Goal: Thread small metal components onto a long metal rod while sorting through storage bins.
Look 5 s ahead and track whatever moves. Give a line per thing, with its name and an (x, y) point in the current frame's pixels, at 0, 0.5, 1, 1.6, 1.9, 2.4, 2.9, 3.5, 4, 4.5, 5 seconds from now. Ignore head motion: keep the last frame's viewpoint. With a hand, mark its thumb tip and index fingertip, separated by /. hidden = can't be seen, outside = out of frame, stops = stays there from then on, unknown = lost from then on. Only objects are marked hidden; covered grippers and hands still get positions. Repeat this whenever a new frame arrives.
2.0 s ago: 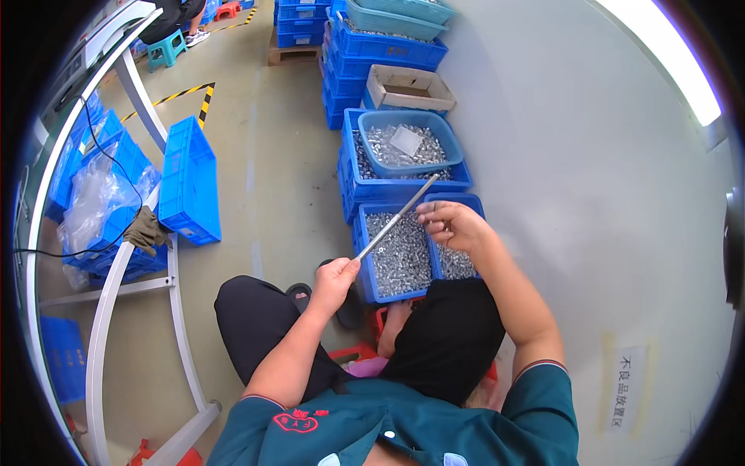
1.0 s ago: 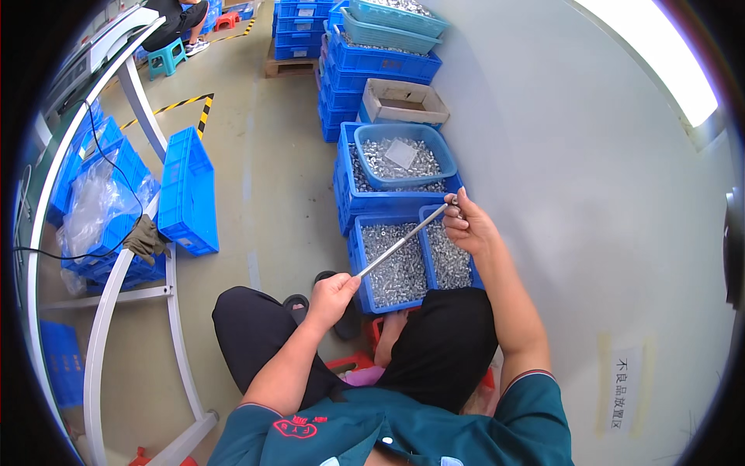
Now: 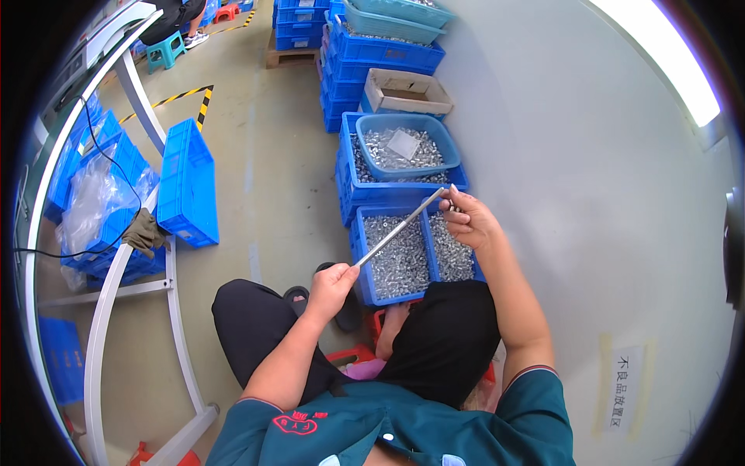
handful of small metal nuts: (454, 206) (458, 204) (457, 210) (428, 232) (441, 222) (459, 205) (454, 209) (432, 217) (438, 219) (428, 221) (438, 218)
right hand: (454, 187)/(444, 194) (459, 186)/(448, 190) (455, 191)/(445, 195) (414, 218)/(401, 222) (432, 212)/(423, 207) (457, 184)/(449, 192) (448, 189)/(443, 198) (425, 203)/(414, 210) (432, 209)/(422, 205) (416, 216)/(410, 213) (432, 208)/(425, 205)

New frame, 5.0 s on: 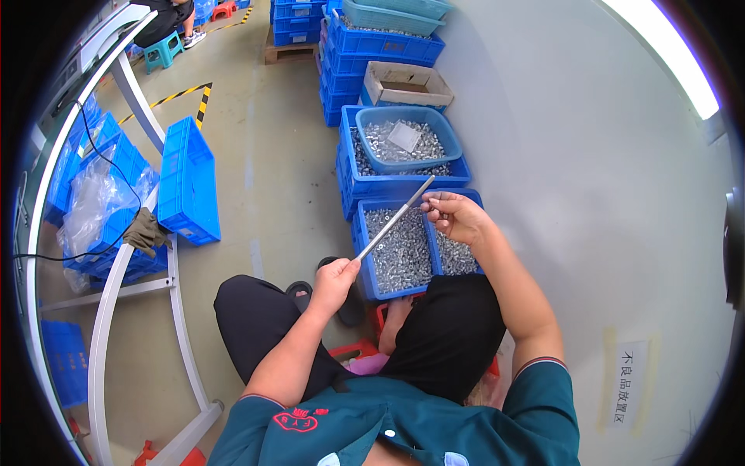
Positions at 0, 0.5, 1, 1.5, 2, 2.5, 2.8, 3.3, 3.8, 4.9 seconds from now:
long metal rod: (395, 218) (406, 224) (404, 228) (401, 222) (397, 219) (403, 228) (399, 220) (400, 223) (409, 232) (407, 229)
handful of small metal nuts: (439, 211) (455, 196) (454, 199) (438, 200) (442, 198) (450, 197) (425, 220) (448, 196) (454, 194) (446, 188)
right hand: (433, 201)/(425, 197) (456, 177)/(448, 189) (453, 180)/(444, 190) (431, 186)/(424, 198) (442, 187)/(436, 189) (449, 179)/(440, 190) (415, 209)/(405, 214) (451, 184)/(444, 183) (455, 179)/(450, 180) (453, 174)/(441, 178)

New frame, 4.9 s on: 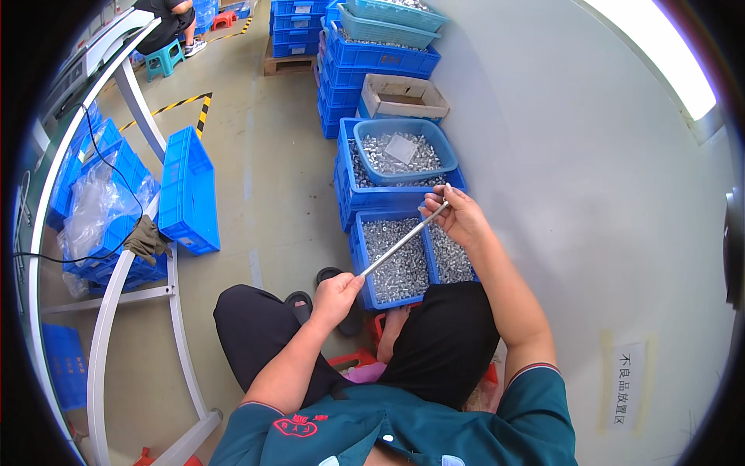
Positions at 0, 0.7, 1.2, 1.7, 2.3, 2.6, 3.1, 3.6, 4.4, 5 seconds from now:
long metal rod: (404, 240) (403, 239) (402, 240) (404, 233) (437, 261) (431, 274) (396, 250) (376, 246) (380, 246) (394, 234)
handful of small metal nuts: hidden hidden hidden hidden hidden hidden hidden (394, 267) (401, 260) (414, 255)
left hand: (361, 279)/(352, 292) (360, 278)/(351, 293) (360, 278)/(351, 293) (366, 275)/(360, 290) (419, 289)/(419, 294) (407, 306)/(407, 316) (372, 290)/(373, 301) (358, 286)/(359, 297) (362, 286)/(362, 298) (371, 276)/(369, 289)
right hand: (449, 186)/(437, 190) (443, 190)/(431, 192) (444, 190)/(434, 184) (431, 225)/(424, 220) (421, 288)/(419, 279) (446, 267)/(441, 260) (436, 254)/(432, 247) (382, 276)/(381, 257) (402, 246)/(396, 250) (411, 237)/(403, 240)

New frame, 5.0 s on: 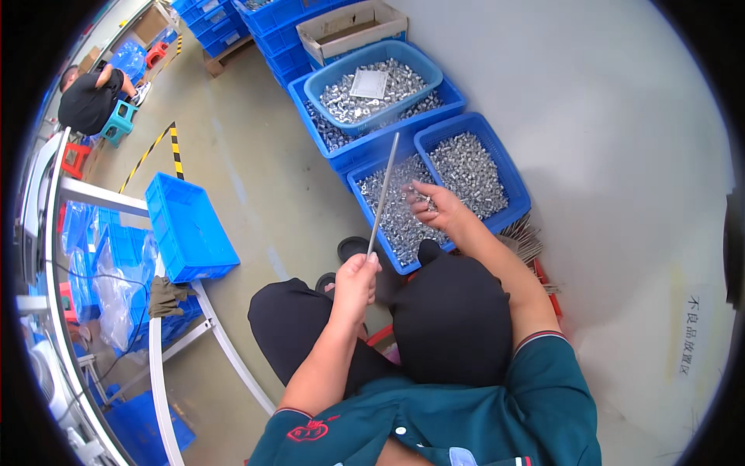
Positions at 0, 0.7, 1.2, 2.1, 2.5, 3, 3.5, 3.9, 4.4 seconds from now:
long metal rod: (383, 195) (416, 203) (410, 207) (411, 182) (404, 193) (399, 199) (398, 203) (396, 205) (401, 198)
handful of small metal nuts: (425, 202) (497, 160) (507, 161) (472, 175) (471, 163) (458, 157) (460, 162) (464, 165) (468, 164)
left hand: (372, 254)/(375, 270) (372, 270)/(376, 282) (362, 271)/(363, 277) (379, 249)/(380, 266) (372, 257)/(374, 270) (365, 263)/(367, 276) (360, 263)/(359, 275) (354, 263)/(352, 271) (363, 260)/(362, 275)
right hand: (415, 182)/(407, 188) (479, 130)/(458, 130) (478, 136)/(463, 135) (451, 158)/(436, 158) (456, 138)/(444, 145) (444, 130)/(426, 142) (444, 135)/(425, 150) (444, 142)/(427, 154) (451, 133)/(425, 142)

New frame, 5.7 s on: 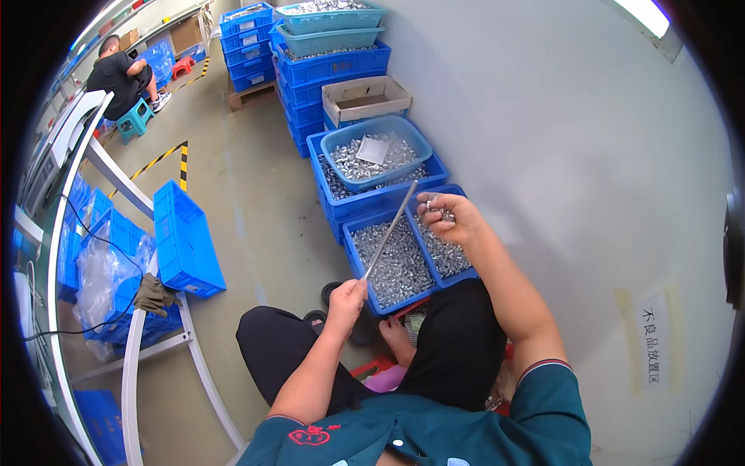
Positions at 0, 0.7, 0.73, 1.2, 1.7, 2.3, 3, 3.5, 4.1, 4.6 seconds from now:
long metal rod: (391, 230) (389, 242) (389, 242) (389, 242) (389, 243) (389, 243) (392, 241) (390, 235) (392, 243) (389, 246)
right hand: (431, 203)/(421, 199) (434, 183)/(418, 192) (434, 184)/(418, 193) (432, 184)/(419, 193) (428, 189)/(414, 196) (428, 194)/(415, 199) (421, 197)/(412, 198) (429, 190)/(422, 199) (430, 189)/(422, 197) (423, 196)/(415, 202)

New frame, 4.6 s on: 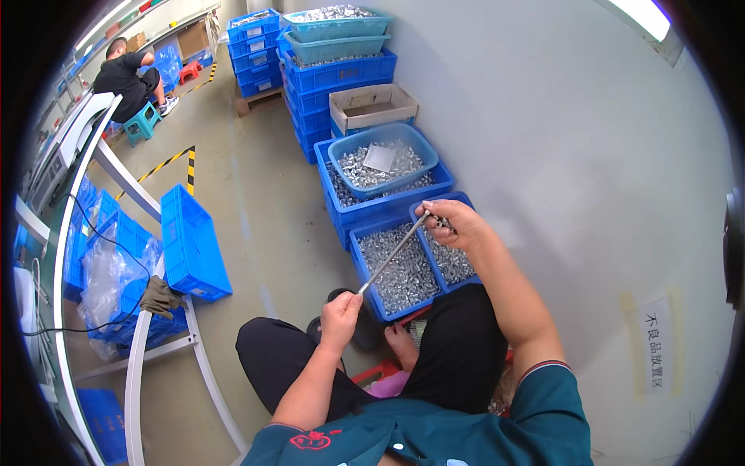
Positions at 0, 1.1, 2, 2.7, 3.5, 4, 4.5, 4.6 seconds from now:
right hand: (428, 203)/(419, 209) (438, 192)/(431, 201) (439, 205)/(434, 214) (428, 205)/(424, 207) (418, 212)/(410, 213) (433, 200)/(423, 209) (434, 198)/(422, 202) (433, 198)/(422, 203)

